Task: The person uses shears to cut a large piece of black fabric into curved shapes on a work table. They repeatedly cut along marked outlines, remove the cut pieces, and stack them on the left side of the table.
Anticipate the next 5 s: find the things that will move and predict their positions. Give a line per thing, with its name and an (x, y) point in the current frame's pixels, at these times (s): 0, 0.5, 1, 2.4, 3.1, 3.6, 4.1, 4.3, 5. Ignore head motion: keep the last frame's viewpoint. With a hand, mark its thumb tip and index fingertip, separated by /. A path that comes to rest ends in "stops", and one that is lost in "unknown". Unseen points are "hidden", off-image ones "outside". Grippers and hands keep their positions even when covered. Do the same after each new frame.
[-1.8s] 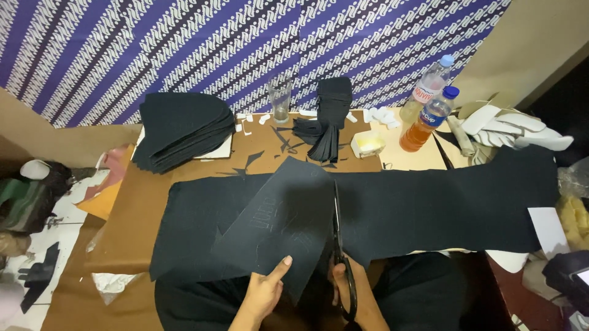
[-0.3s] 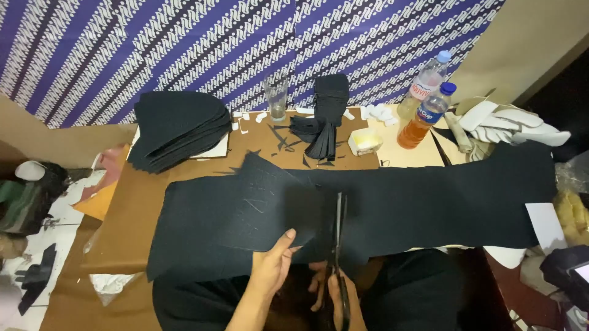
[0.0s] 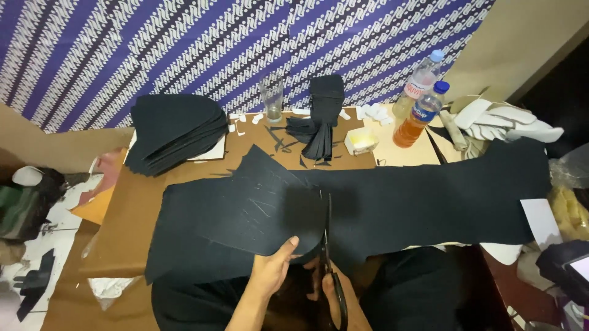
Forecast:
black-handled metal shears: (329, 261) (328, 264) (328, 271) (385, 234) (325, 280) (323, 276) (323, 276) (323, 277) (326, 280)
curved black fabric piece with markings: (267, 207) (269, 206) (260, 204) (278, 248) (256, 197) (266, 205) (268, 204) (271, 204) (277, 207)
left hand: (295, 238)/(285, 213) (293, 240)/(287, 216) (278, 230)/(272, 204) (231, 234)/(254, 229) (292, 225)/(280, 208) (301, 233)/(284, 212) (301, 235)/(287, 217) (298, 234)/(284, 219) (300, 238)/(285, 217)
right hand: (328, 270)/(303, 268) (327, 278)/(315, 291) (323, 294)/(326, 308) (343, 253)/(346, 256) (324, 303)/(305, 296) (319, 299)/(305, 295) (324, 277)/(319, 301) (318, 288)/(325, 304) (321, 299)/(332, 310)

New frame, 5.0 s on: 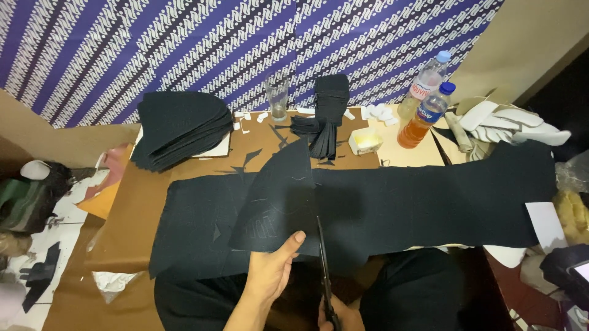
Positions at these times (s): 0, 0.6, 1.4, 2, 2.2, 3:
black-handled metal shears: (327, 279) (329, 275) (336, 277) (345, 278) (345, 277) (350, 273)
curved black fabric piece with markings: (279, 204) (283, 208) (272, 214) (278, 233) (279, 239) (286, 247)
left hand: (301, 236)/(287, 214) (307, 243)/(295, 218) (282, 244)/(277, 229) (298, 261)/(286, 240) (302, 268)/(283, 245) (307, 277)/(275, 258)
right hand: (321, 297)/(332, 309) (326, 293)/(339, 306) (332, 302)/(331, 311) (328, 301)/(326, 308) (331, 307)/(331, 285) (335, 304)/(341, 275)

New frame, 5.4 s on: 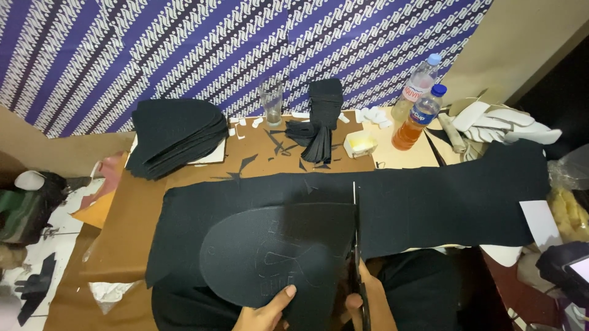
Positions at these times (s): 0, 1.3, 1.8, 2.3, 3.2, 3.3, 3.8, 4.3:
black-handled metal shears: (357, 262) (392, 254) (382, 250) (369, 243) (365, 227) (365, 222) (348, 217) (345, 219)
curved black fabric piece with markings: (283, 257) (311, 232) (295, 252) (239, 206) (278, 224) (275, 218) (202, 154) (173, 126)
left hand: (293, 285)/(285, 290) (293, 258)/(291, 225) (256, 227)/(252, 200) (275, 244)/(262, 244) (288, 255)/(282, 244) (283, 245)/(276, 236) (224, 178)/(220, 191) (181, 133)/(198, 145)
right hand: (350, 292)/(349, 250) (354, 262)/(367, 260) (352, 274)/(361, 269) (353, 258)/(351, 250) (338, 242)/(354, 241) (340, 238)/(353, 236) (347, 233)/(355, 231) (341, 236)/(352, 231)

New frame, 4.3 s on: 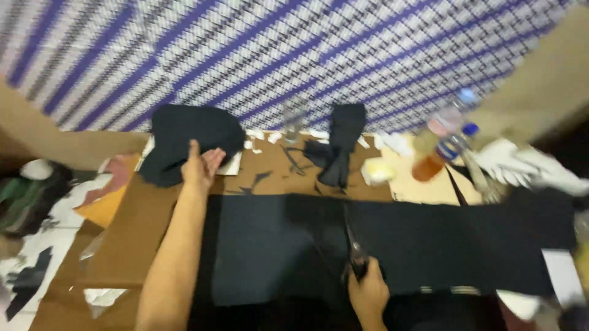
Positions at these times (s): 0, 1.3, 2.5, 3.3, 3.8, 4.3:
black-handled metal shears: (355, 250) (428, 268) outside outside outside outside
curved black fabric piece with markings: (191, 136) (206, 151) stops
curved black fabric piece with markings: hidden (319, 258) (294, 308) (317, 329) outside outside
left hand: (197, 143)/(211, 156) (265, 236)/(281, 231) (290, 275)/(279, 237) (315, 302)/(317, 267) (310, 307)/(319, 281) (312, 318)/(324, 283)
right hand: (350, 268)/(362, 264) (384, 268)/(406, 267) outside outside/(350, 321) outside outside

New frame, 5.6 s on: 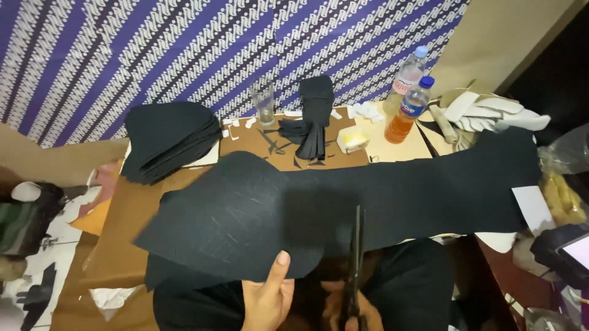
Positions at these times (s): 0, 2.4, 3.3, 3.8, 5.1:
black-handled metal shears: (354, 278) (402, 249) (319, 288) (320, 279) (324, 285)
curved black fabric piece with markings: (237, 222) (268, 259) (252, 196) (262, 201) (264, 206)
left hand: (283, 256)/(263, 224) (195, 268)/(196, 259) (284, 225)/(276, 222) (296, 237)/(286, 218) (292, 241)/(278, 220)
right hand: (351, 312)/(326, 283) (344, 269)/(358, 263) (310, 313)/(302, 309) (308, 304)/(305, 290) (318, 308)/(315, 308)

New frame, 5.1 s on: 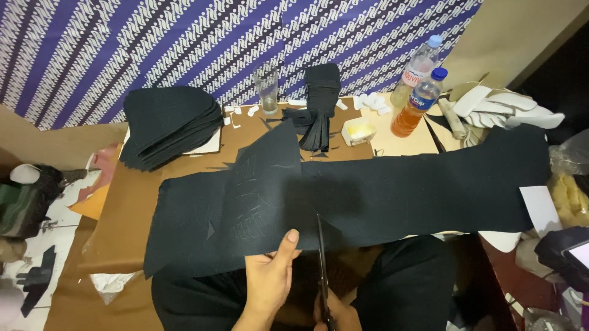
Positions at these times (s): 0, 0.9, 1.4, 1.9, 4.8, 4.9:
black-handled metal shears: (324, 278) (329, 273) (329, 276) (332, 274) (348, 271) (353, 269)
curved black fabric piece with markings: (267, 198) (278, 202) (280, 206) (285, 211) (280, 253) (283, 255)
left hand: (295, 234)/(281, 212) (302, 244)/(293, 226) (301, 248)/(295, 236) (306, 255)/(298, 239) (300, 291)/(279, 301) (298, 292)/(279, 298)
right hand: (317, 301)/(315, 300) (319, 287)/(323, 284) (320, 299)/(318, 310) (329, 294)/(323, 310) (342, 290)/(339, 286) (338, 293)/(339, 279)

